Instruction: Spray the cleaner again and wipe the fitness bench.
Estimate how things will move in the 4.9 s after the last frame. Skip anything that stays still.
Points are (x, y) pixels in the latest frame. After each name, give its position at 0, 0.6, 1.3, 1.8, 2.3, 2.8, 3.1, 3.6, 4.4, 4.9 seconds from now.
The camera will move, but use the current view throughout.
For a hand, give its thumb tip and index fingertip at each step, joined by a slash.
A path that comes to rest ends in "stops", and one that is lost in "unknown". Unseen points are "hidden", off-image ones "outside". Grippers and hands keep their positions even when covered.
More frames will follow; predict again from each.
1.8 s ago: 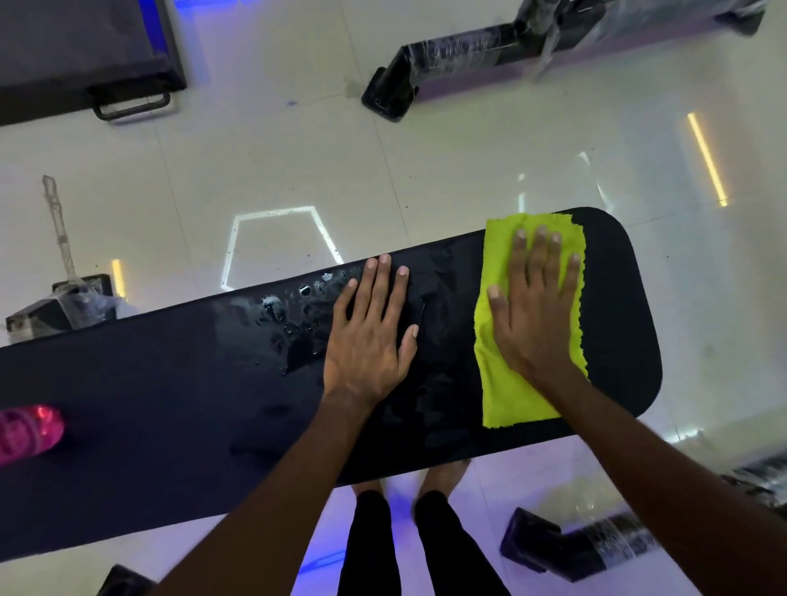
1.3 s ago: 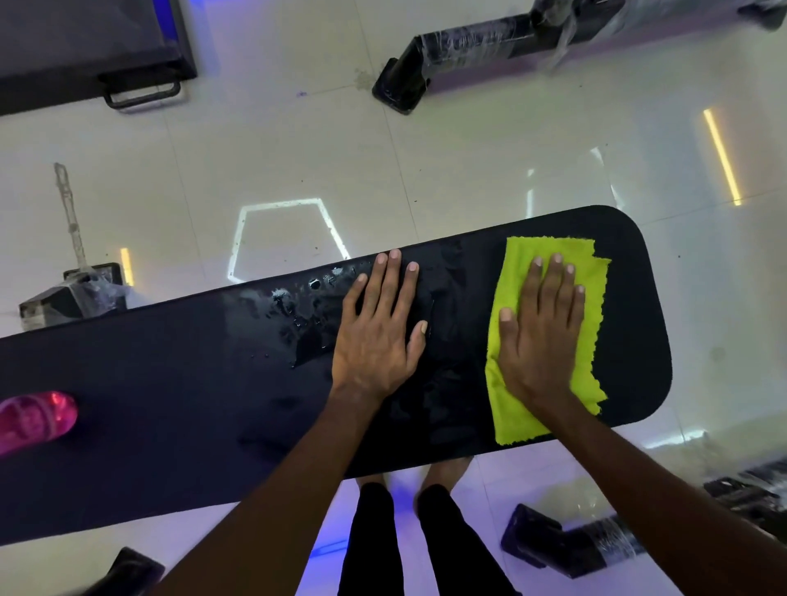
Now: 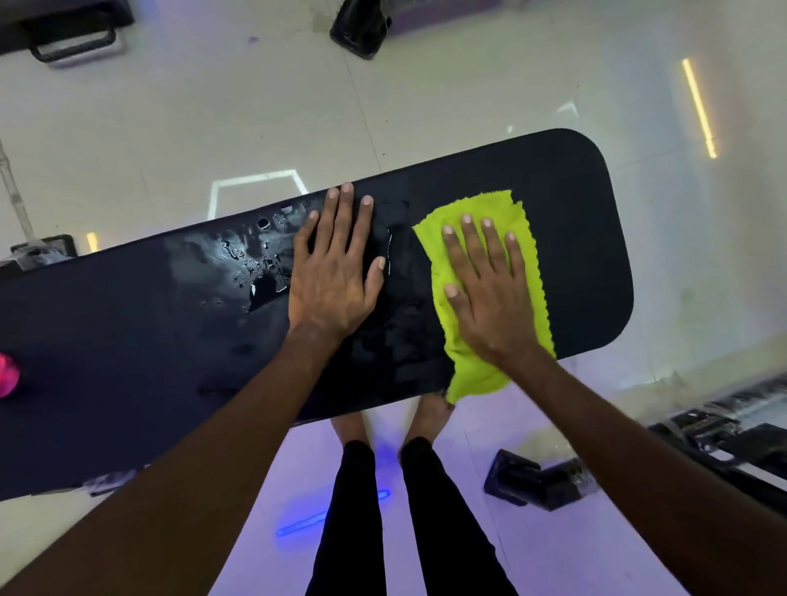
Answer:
yellow-green cloth: (487, 292) (527, 285) (459, 299) (422, 291) (372, 275) (371, 319) (385, 310) (394, 328) (380, 321) (329, 319)
left hand: (375, 253)/(357, 196) (377, 253)/(359, 197) (287, 327)/(253, 285) (238, 325)/(200, 284) (239, 325)/(199, 284) (240, 326)/(201, 284) (239, 327)/(200, 285) (237, 326)/(199, 285) (237, 326)/(197, 285) (202, 343)/(180, 305)
right hand: (449, 278)/(456, 229) (495, 269)/(512, 218) (401, 306)/(421, 265) (365, 286)/(384, 238) (309, 276)/(328, 216) (332, 316)/(350, 263) (350, 303)/(356, 248) (358, 317)/(365, 263) (323, 320)/(338, 270) (253, 303)/(252, 246)

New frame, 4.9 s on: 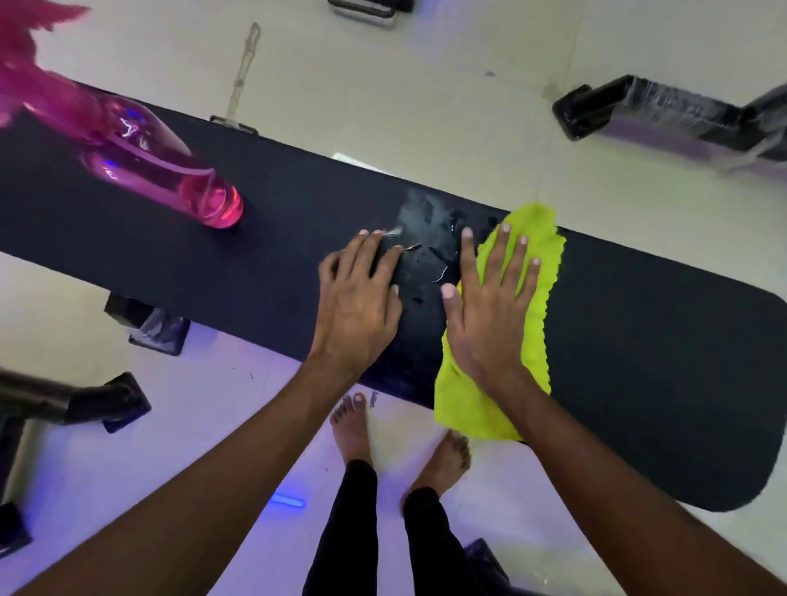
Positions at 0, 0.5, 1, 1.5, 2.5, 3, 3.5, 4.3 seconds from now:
yellow-green cloth: (502, 329) (501, 338) (490, 309) (480, 299) (424, 277) (414, 286) (435, 307) (419, 341)
left hand: (389, 283)/(388, 243) (349, 295)/(335, 246) (350, 294)/(334, 246) (353, 296)/(337, 246) (321, 326)/(289, 268) stops
right hand: (449, 278)/(475, 233) (489, 287)/(530, 246) (458, 280)/(490, 235) (444, 280)/(462, 227) (392, 309)/(398, 255) (383, 315)/(386, 261) (390, 309)/(410, 254) (367, 347)/(389, 296)

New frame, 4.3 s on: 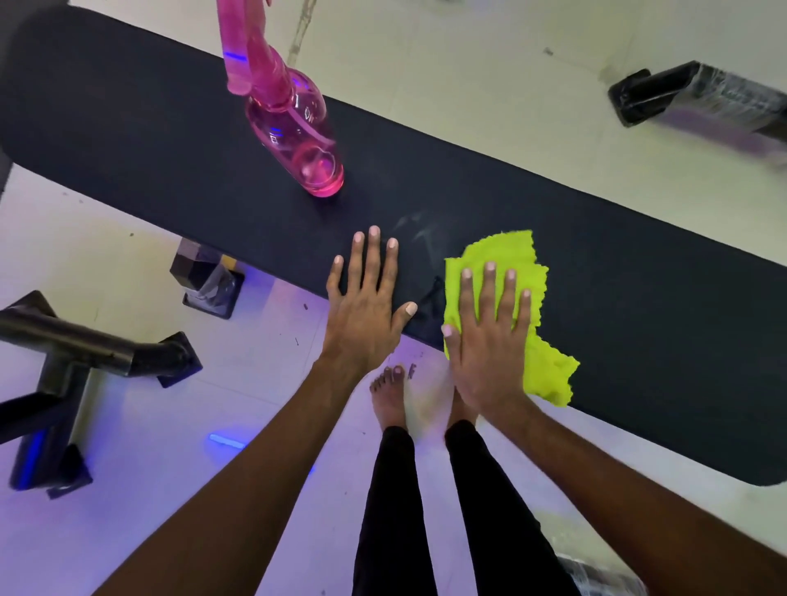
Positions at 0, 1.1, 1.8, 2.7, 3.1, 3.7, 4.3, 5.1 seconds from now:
yellow-green cloth: (503, 315) (460, 266) (422, 270) (472, 273) (478, 285) (464, 259) (459, 261) (474, 266)
left hand: (410, 298)/(384, 242) (343, 295)/(320, 248) (345, 300)/(317, 249) (354, 299)/(313, 246) (378, 294)/(351, 234) (370, 278)/(352, 232) (406, 259)/(406, 265) (432, 277)/(429, 279)
right hand: (451, 317)/(475, 271) (416, 265)/(422, 214) (366, 290)/(362, 238) (425, 286)/(439, 234) (444, 307)/(457, 255) (427, 222)/(436, 174) (477, 234)/(494, 234) (491, 240)/(508, 211)

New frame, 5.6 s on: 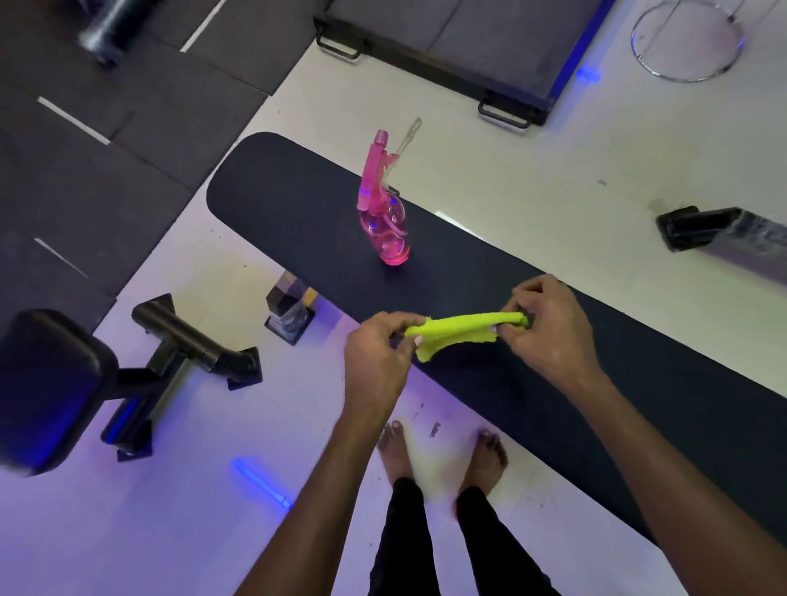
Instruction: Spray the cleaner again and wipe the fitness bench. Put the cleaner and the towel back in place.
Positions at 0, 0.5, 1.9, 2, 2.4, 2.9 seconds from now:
yellow-green cloth: (465, 329) (446, 305) outside outside outside outside
pink spray bottle: (381, 206) (381, 206) outside outside outside outside
left hand: (415, 337)/(420, 314) (373, 261)/(340, 219) outside unknown
right hand: (497, 328)/(505, 326) (451, 285)/(453, 280) outside outside outside outside

